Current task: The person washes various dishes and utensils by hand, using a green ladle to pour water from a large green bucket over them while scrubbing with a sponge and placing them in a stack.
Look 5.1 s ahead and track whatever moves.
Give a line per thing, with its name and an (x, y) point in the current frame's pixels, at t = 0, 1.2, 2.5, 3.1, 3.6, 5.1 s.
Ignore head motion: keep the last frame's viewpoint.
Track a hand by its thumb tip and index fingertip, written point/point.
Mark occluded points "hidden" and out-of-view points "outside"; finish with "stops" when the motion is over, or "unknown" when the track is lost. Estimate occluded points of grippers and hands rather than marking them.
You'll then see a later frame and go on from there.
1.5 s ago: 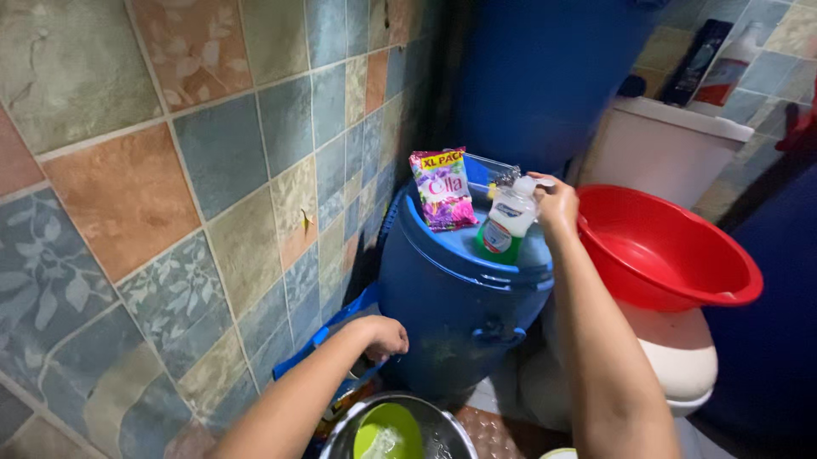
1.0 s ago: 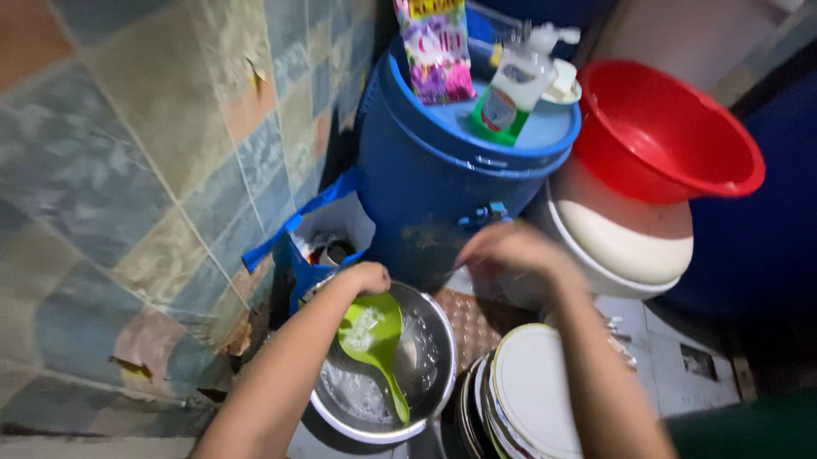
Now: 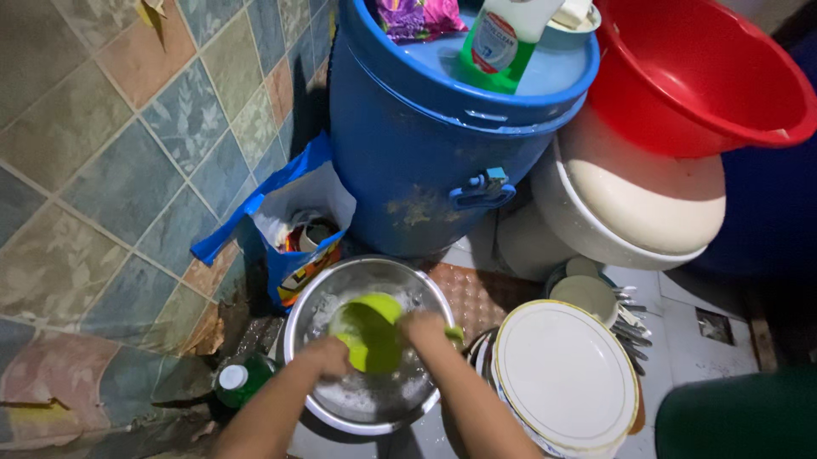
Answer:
lime green plastic ladle: (370, 333) (409, 304) (383, 296) (407, 294) (420, 313) (551, 274)
left hand: (344, 368)/(339, 364) (357, 287)/(368, 301) (364, 306)/(371, 326) (404, 334)/(406, 347) (369, 310)/(364, 299) (323, 283)/(306, 250)
right hand: (403, 330)/(405, 328) (402, 333)/(398, 352) (375, 287)/(372, 286) (412, 319)/(405, 324) (433, 313)/(423, 307) (515, 278)/(503, 288)

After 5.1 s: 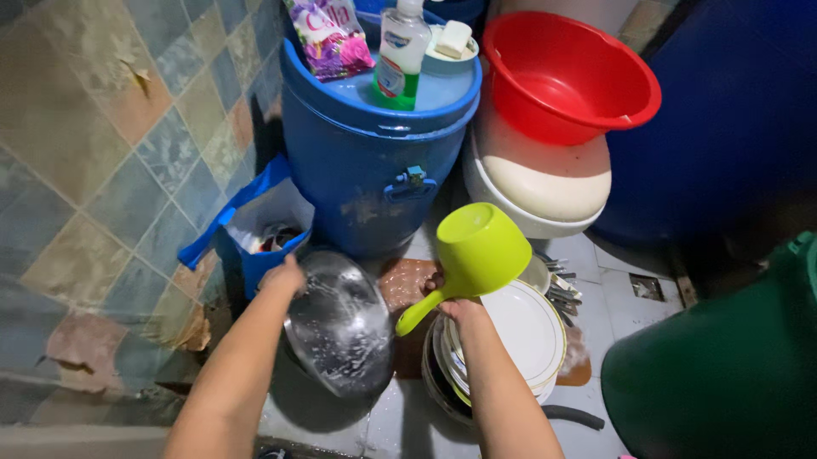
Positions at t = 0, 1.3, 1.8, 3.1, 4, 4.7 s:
lime green plastic ladle: (480, 252) outside outside (387, 294) (393, 269) (378, 266)
left hand: (298, 286)/(282, 261) (423, 291)/(423, 285) (415, 291)/(413, 284) (382, 326)/(383, 320) (352, 265)/(373, 259) (377, 280)/(390, 268)
right hand: (454, 261)/(444, 270) outside outside (420, 293)/(425, 290) (426, 279)/(429, 272) (414, 286)/(416, 283)

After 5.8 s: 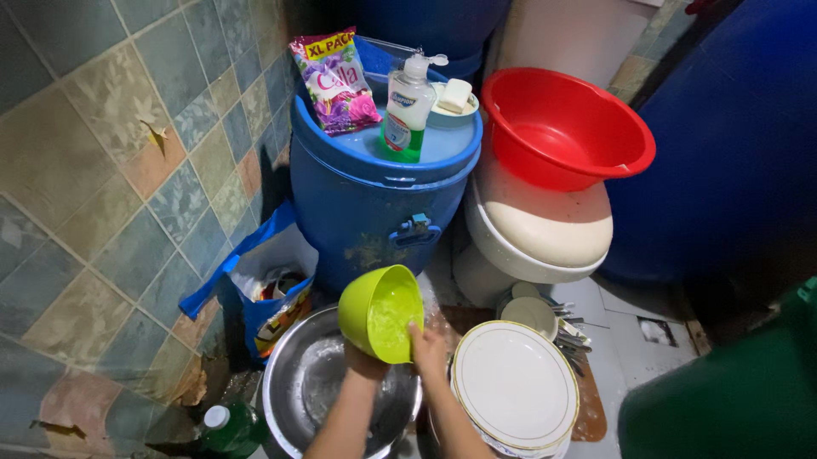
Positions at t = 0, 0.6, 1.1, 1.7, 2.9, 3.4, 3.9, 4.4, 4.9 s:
lime green plastic ladle: (383, 315) (327, 325) (377, 322) (407, 303) (508, 301) (536, 297) (801, 261) outside outside
stainless steel basin: (341, 386) (341, 386) (345, 379) (336, 387) (366, 355) (351, 372) (363, 371) stops
left hand: (363, 317)/(386, 302) (350, 361)/(357, 367) (374, 385)/(371, 370) (356, 375)/(344, 362) (394, 306)/(393, 280) (363, 458)/(373, 432) (411, 327)/(410, 319) (408, 323)/(411, 318) (369, 343)/(371, 334)
right hand: (410, 327)/(406, 336) (359, 312)/(358, 315) (408, 327)/(370, 311) (444, 314)/(429, 289) (544, 299)/(527, 276) (580, 300)/(575, 295) (776, 306)/(807, 317) outside outside

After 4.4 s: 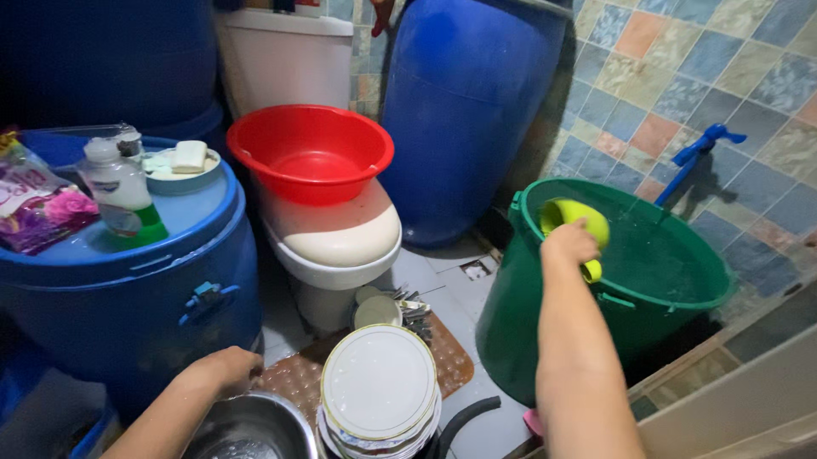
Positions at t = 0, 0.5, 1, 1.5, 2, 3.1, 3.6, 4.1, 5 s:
lime green plastic ladle: (573, 227) (523, 180) (308, 319) outside outside (252, 369) (264, 364) (266, 360) (290, 323)
stainless steel basin: (245, 436) (245, 436) (245, 436) outside outside outside outside outside outside
left hand: (253, 383)/(256, 376) (226, 427)/(227, 416) outside outside outside (175, 405)/(162, 406) (155, 411)/(148, 410) outside (240, 319)/(247, 335)
right hand: (575, 231)/(590, 215) (554, 192)/(556, 194) (349, 301)/(352, 303) (218, 426)/(209, 409) (248, 435)/(240, 429) (287, 347)/(291, 353) (302, 340)/(299, 340) (301, 336)/(298, 334) (327, 322)/(328, 327)

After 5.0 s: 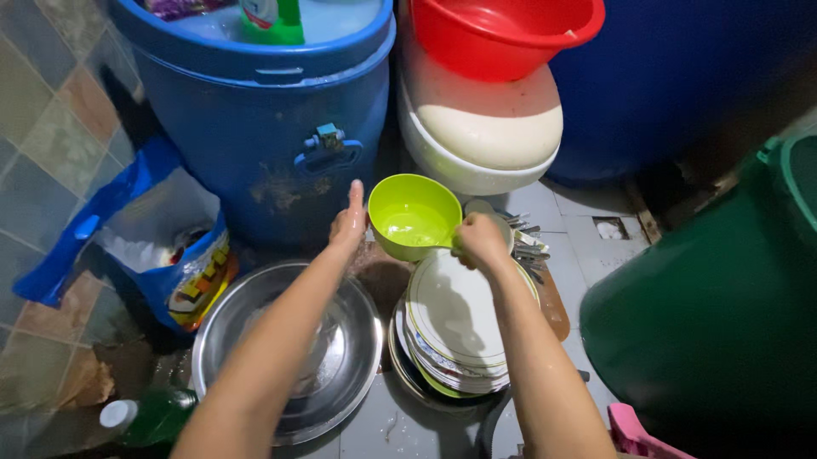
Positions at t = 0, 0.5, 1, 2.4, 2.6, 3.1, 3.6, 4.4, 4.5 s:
lime green plastic ladle: (415, 217) (385, 249) (391, 263) (399, 274) (484, 190) outside (814, 205) (606, 111) (557, 130)
left hand: (361, 194)/(362, 214) (357, 256)/(355, 258) (350, 267)/(357, 249) (324, 245)/(328, 251) (347, 227)/(345, 214) (292, 153)/(312, 77) (290, 130)/(339, 97) stops
right hand: (457, 229)/(455, 235) (390, 260)/(386, 241) (389, 274)/(386, 251) (454, 270)/(448, 273) (536, 213)/(527, 199) (802, 170)/outside (816, 207)/(812, 216) (655, 139)/(647, 167) (614, 149)/(606, 171)

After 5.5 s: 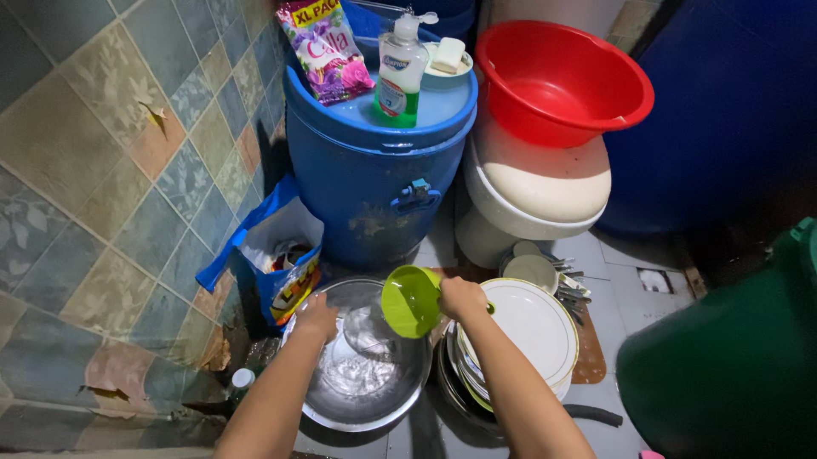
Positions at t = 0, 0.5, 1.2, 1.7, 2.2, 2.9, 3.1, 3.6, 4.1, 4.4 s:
lime green plastic ladle: (412, 302) (407, 259) (711, 160) outside outside (639, 164) (514, 204) (425, 290) (413, 273) (398, 252)
left hand: (330, 326)/(336, 313) (344, 320)/(346, 304) (375, 291)/(379, 277) (376, 283)/(381, 272) (357, 275)/(362, 264) (342, 274)/(345, 261) (326, 279)/(327, 272) (325, 291)/(332, 281) (347, 302)/(347, 289) (347, 299)/(352, 285)
right hand: (441, 302)/(447, 295) (442, 282)/(442, 277) (707, 230)/(724, 212) outside outside (689, 194)/(677, 206) (568, 221)/(561, 232) (465, 289)/(465, 289) (440, 291)/(444, 285) (443, 279)/(442, 270)

